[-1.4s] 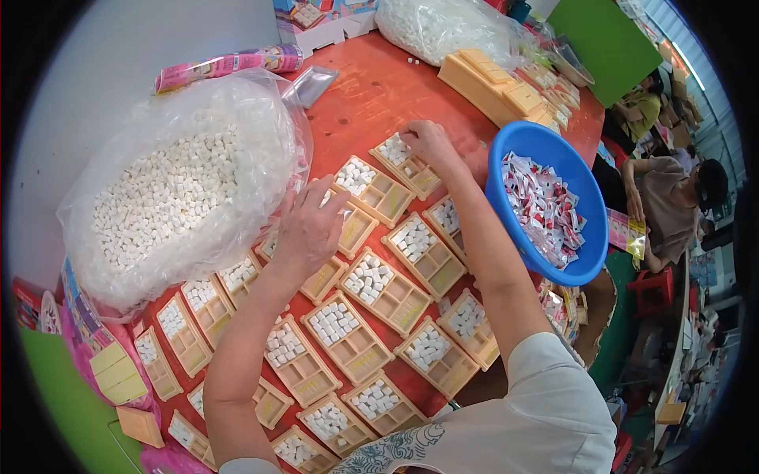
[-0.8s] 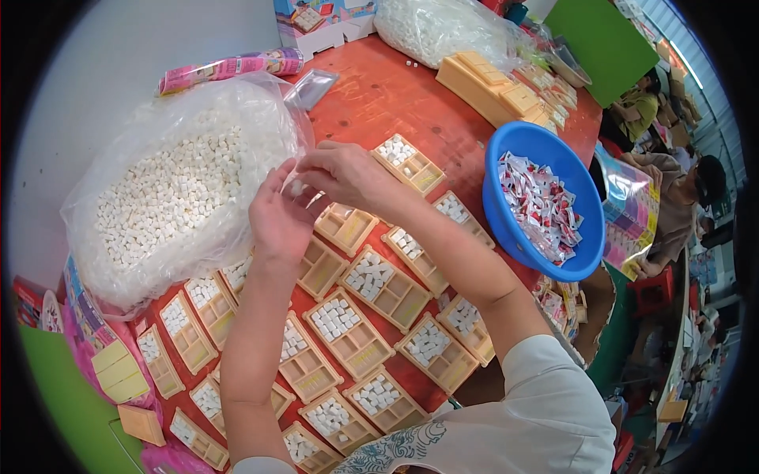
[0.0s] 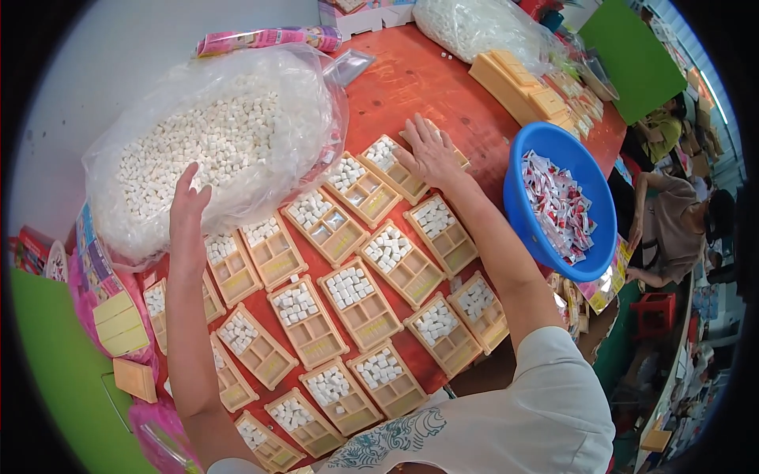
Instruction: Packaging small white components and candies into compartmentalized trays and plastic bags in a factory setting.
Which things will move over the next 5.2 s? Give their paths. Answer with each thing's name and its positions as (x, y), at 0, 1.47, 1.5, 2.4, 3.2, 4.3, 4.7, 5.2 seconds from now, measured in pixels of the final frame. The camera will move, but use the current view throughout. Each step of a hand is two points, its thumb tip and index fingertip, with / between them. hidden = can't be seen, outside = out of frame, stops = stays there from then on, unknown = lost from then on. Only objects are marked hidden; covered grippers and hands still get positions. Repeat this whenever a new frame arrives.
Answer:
left hand: (203, 187)/(195, 166) (217, 423)/(199, 397) (220, 421)/(203, 395) (232, 445)/(206, 422) (230, 460)/(208, 443) (201, 460)/(188, 449) (168, 419)/(165, 413) (157, 419)/(148, 410)
right hand: (393, 154)/(410, 121) (301, 230)/(302, 184) (301, 231)/(302, 186) (193, 300)/(177, 257) (178, 358)/(158, 328) (226, 445)/(227, 442) (300, 468)/(299, 466) (301, 460)/(290, 459)

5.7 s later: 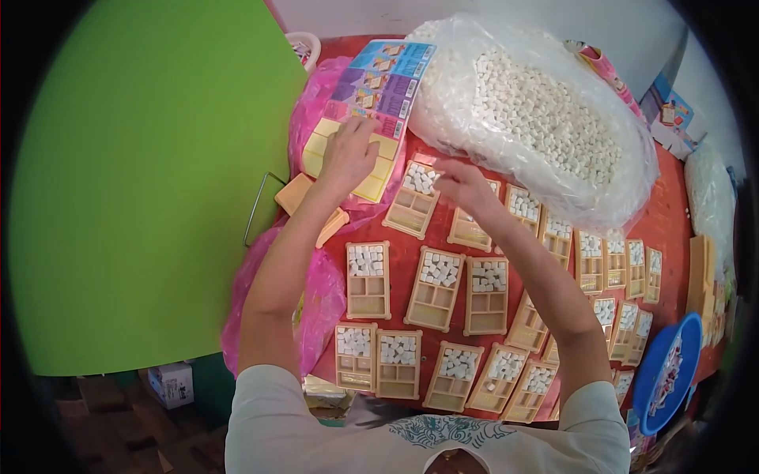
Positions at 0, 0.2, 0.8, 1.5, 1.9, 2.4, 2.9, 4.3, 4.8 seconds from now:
printed card with yellow panel: (370, 113) (373, 116) (417, 71) (405, 69) stops
handful of pink packets: hidden hidden hidden hidden hidden (351, 139) (347, 133) (377, 280) (393, 301)
left hand: (372, 145)/(373, 125) (402, 197)/(410, 187) (336, 163)/(329, 149) (358, 130)/(364, 122) (348, 156)/(351, 141) (351, 134)/(348, 122) (348, 118)/(354, 113) (365, 260)/(371, 251) (384, 283)/(387, 277)
right hand: (437, 182)/(435, 178) (399, 134)/(403, 143) (448, 50)/(449, 60) (399, 143)/(400, 128) (391, 123)/(394, 117) (376, 144)/(382, 121) (351, 133)/(357, 118) (394, 260)/(392, 268) (427, 257)/(432, 267)

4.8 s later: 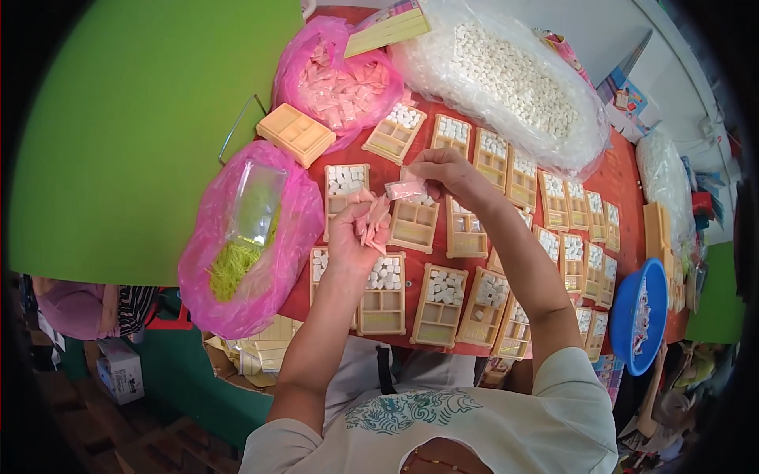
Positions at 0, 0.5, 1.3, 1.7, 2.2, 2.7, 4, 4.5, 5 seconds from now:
handful of pink packets: (372, 220) (371, 252) (373, 276) (381, 284) (377, 284) (375, 306) (435, 304) (445, 300) (462, 258)
small pink packet: (406, 188) (419, 216) (419, 216) (419, 216) (419, 216) (413, 221) (410, 232) stops
small pink packet: hidden (414, 169) (437, 142) (387, 148) stops
left hand: (364, 199)/(366, 195) (367, 239)/(370, 234) (367, 264)/(374, 252) (373, 271)/(384, 264) (368, 275)/(376, 266) (373, 295)/(375, 290) (431, 287)/(433, 275) (442, 280)/(446, 271) (458, 227)/(463, 231)
right hand: (412, 167)/(415, 179) (423, 157)/(422, 157) (444, 131)/(443, 129) (443, 144)/(445, 138) (405, 143)/(407, 139) (422, 221)/(423, 215) (433, 269)/(439, 263) (460, 234)/(466, 228) (483, 224)/(485, 228)

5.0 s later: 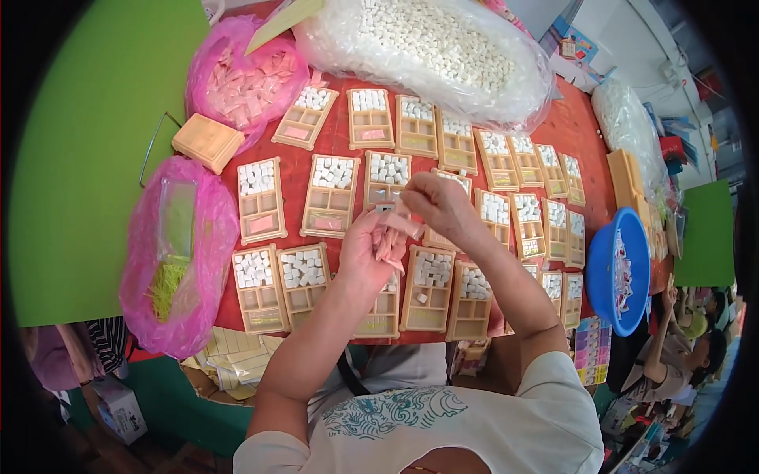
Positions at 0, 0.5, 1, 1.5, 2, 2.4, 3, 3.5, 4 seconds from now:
handful of pink packets: (389, 241) (383, 195) (366, 216) (400, 219) (445, 221) (471, 224) (468, 219) (445, 226) (433, 218)
red and white sachet: hidden hidden hidden hidden (456, 197) (481, 201) (500, 194) (463, 154) (453, 155)
small pink packet: (401, 223) (425, 135) (418, 143) stops
left hand: (379, 207)/(386, 211) (376, 168)/(385, 171) (362, 189)/(365, 186) (401, 192)/(408, 190) (455, 201)/(461, 191) (484, 207)/(488, 202) (479, 199)/(481, 200) (456, 207)/(459, 206) (444, 200)/(449, 198)
right hand: (404, 200)/(410, 203) (426, 128)/(431, 129) (420, 194)/(426, 193) (469, 153)/(471, 157) (461, 192)/(468, 190) (487, 199)/(489, 196) (515, 186)/(512, 188) (473, 151)/(475, 145) (470, 173)/(462, 161)

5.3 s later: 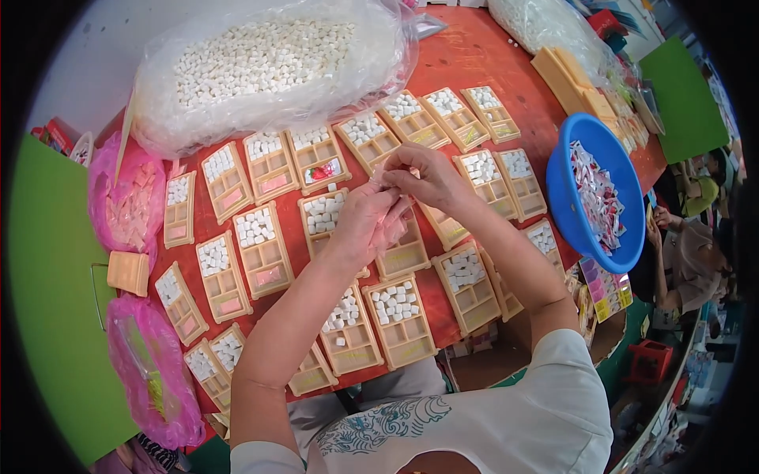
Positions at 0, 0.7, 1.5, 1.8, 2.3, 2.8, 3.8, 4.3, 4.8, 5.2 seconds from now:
handful of pink packets: (391, 216) (400, 205) (437, 184) (443, 178) (446, 170) (459, 170) (461, 200) (428, 237) (402, 241) (386, 243)
left hand: (397, 180)/(404, 181) (407, 180)/(409, 164) (443, 172)/(438, 138) (450, 167)/(449, 142) (451, 147)/(448, 130) (465, 144)/(466, 144) (476, 170)/(473, 160) (428, 196)/(427, 185) (392, 208)/(391, 197) (381, 221)/(383, 210)
right hand: (394, 170)/(395, 168) (425, 151)/(427, 149) (451, 160)/(453, 167) (482, 131)/(480, 136) (455, 163)/(457, 173) (477, 147)/(476, 151) (495, 164)/(494, 170) (497, 214)/(502, 209) (476, 235)/(466, 225) (416, 271)/(406, 258)

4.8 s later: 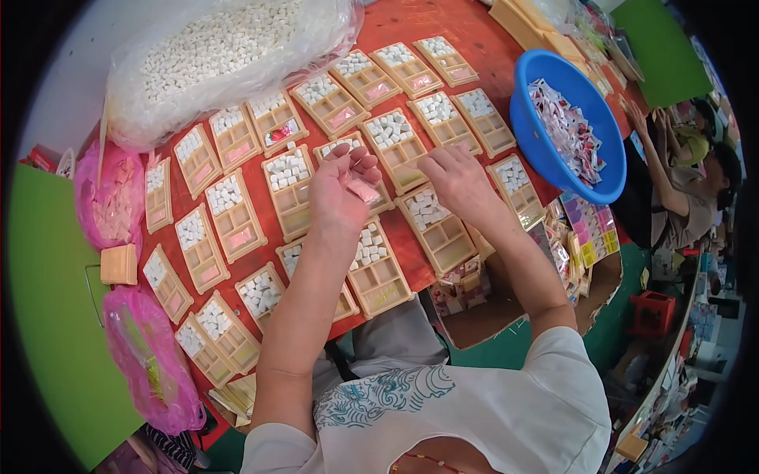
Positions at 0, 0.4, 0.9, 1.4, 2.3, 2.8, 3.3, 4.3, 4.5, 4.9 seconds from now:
handful of pink packets: (362, 188) (345, 192) (286, 216) (293, 196) hidden hidden hidden hidden hidden hidden
left hand: (347, 158)/(345, 147) (337, 171)/(337, 160) (271, 191)/(278, 180) (267, 190)/(287, 165) (246, 244)/(261, 222) (166, 328)/(163, 322) (160, 351)/(157, 346) (165, 350)/(163, 345) (159, 348)/(157, 342) (142, 356)/(144, 354)
right hand: (436, 174)/(423, 164) (375, 213)/(360, 199) (382, 208)/(368, 202) (310, 210)/(311, 203) (485, 152)/(488, 135) (472, 165)/(471, 158) (455, 171)/(457, 162) (460, 218)/(464, 212) (461, 226)/(465, 219) (448, 218)/(453, 214)

